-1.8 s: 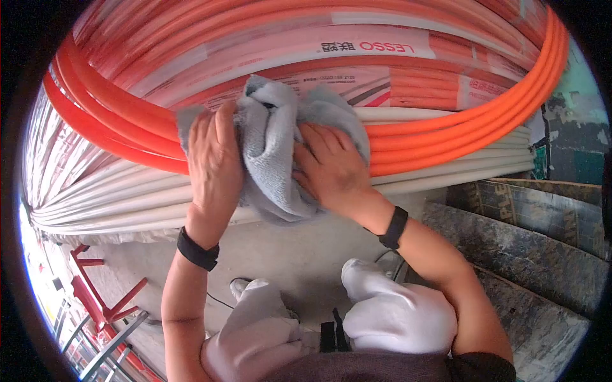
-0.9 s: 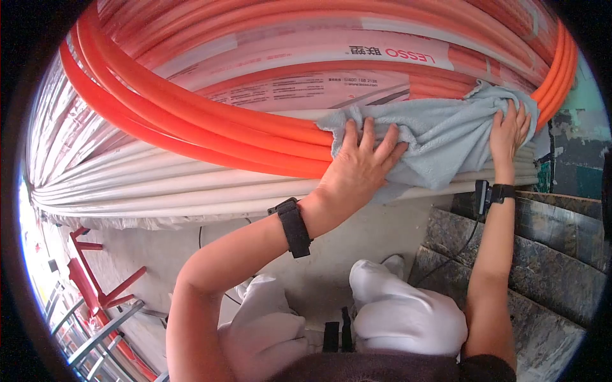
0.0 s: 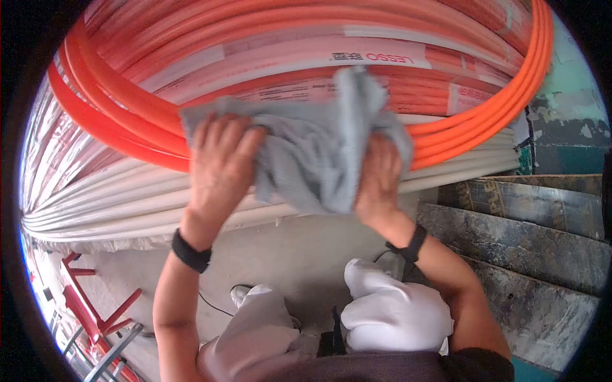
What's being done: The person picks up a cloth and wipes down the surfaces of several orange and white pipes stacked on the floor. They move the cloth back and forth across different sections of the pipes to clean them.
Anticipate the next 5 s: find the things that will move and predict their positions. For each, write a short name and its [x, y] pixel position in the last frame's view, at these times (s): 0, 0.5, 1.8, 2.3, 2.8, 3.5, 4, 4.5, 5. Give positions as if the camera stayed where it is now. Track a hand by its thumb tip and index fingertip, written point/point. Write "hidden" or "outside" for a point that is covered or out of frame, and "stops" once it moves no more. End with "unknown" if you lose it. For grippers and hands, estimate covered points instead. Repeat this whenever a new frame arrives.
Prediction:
light blue-gray cloth: [304, 148] [277, 139] [433, 134] [385, 149] [260, 141] [358, 146] [425, 131] [423, 134] [364, 150]
left hand: [244, 150]/[259, 129] [239, 144]/[248, 111] [390, 170]/[419, 147] [326, 176]/[348, 158] [209, 158]/[228, 121] [311, 154]/[313, 140] [384, 172]/[400, 151] [380, 179]/[405, 160] [311, 183]/[336, 161]
right hand: [352, 175]/[361, 145] [305, 177]/[300, 151] [475, 102]/[489, 93] [427, 144]/[438, 132] [289, 178]/[284, 150] [397, 159]/[407, 133] [480, 102]/[489, 96] [474, 121]/[471, 106] [398, 161]/[397, 137]

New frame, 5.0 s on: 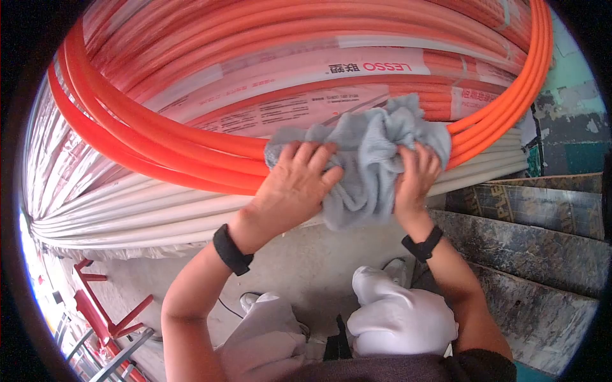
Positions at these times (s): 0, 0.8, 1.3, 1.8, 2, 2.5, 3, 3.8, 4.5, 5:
light blue-gray cloth: [365, 160] [309, 158] [413, 149] [440, 133] [438, 133] [398, 151] [301, 161] [348, 158] [431, 139] [366, 153]
left hand: [313, 195]/[336, 173] [279, 163]/[281, 150] [370, 173]/[374, 156] [402, 181]/[427, 155] unknown
right hand: [401, 170]/[399, 146] [335, 189]/[326, 161] [452, 152]/[457, 133] [490, 104]/[499, 93] [485, 110]/[496, 98] [450, 138]/[460, 123] [337, 186]/[336, 158] [376, 191]/[368, 166] [475, 112]/[479, 99] [400, 157]/[409, 133]

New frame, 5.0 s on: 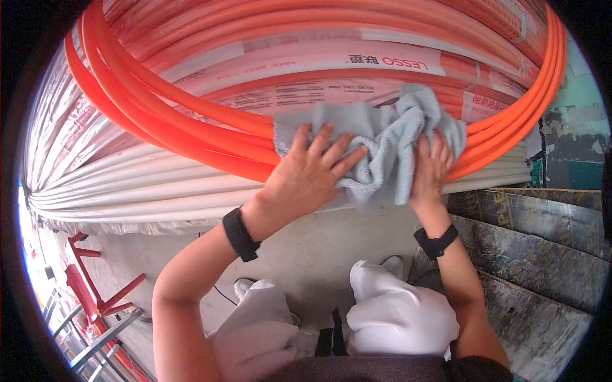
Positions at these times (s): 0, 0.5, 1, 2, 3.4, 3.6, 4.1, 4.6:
light blue-gray cloth: [378, 145] [290, 139] [287, 144] [445, 135] [307, 150] [360, 153] [429, 140] [375, 143]
left hand: [336, 191]/[363, 148] [255, 142]/[267, 115] [273, 148]/[270, 107] [413, 175]/[437, 158] [284, 165]/[291, 140] [332, 179]/[347, 149] [398, 182]/[414, 157] [329, 178]/[347, 149]
right hand: [410, 153]/[421, 131] [322, 162]/[321, 135] [314, 175]/[307, 145] [484, 122]/[488, 105] [346, 173]/[335, 151] [398, 170]/[391, 151] [476, 131]/[484, 118] [431, 153]/[437, 132]

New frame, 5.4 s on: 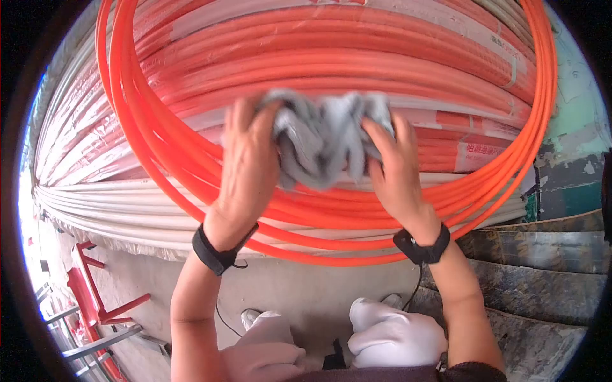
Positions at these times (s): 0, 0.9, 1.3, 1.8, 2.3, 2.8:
light blue-gray cloth: [323, 136] [336, 80] [404, 87] [411, 85] [360, 76] [263, 81]
left hand: [263, 136]/[277, 102] [320, 93]/[311, 70] [390, 95]/[386, 71] [391, 89]/[397, 66] [290, 82]/[312, 59] [233, 87]/[232, 76]
right hand: [374, 154]/[363, 120] [361, 84]/[346, 66] [430, 93]/[423, 66] [427, 100]/[431, 67] [424, 95]/[420, 61] [286, 88]/[281, 72]

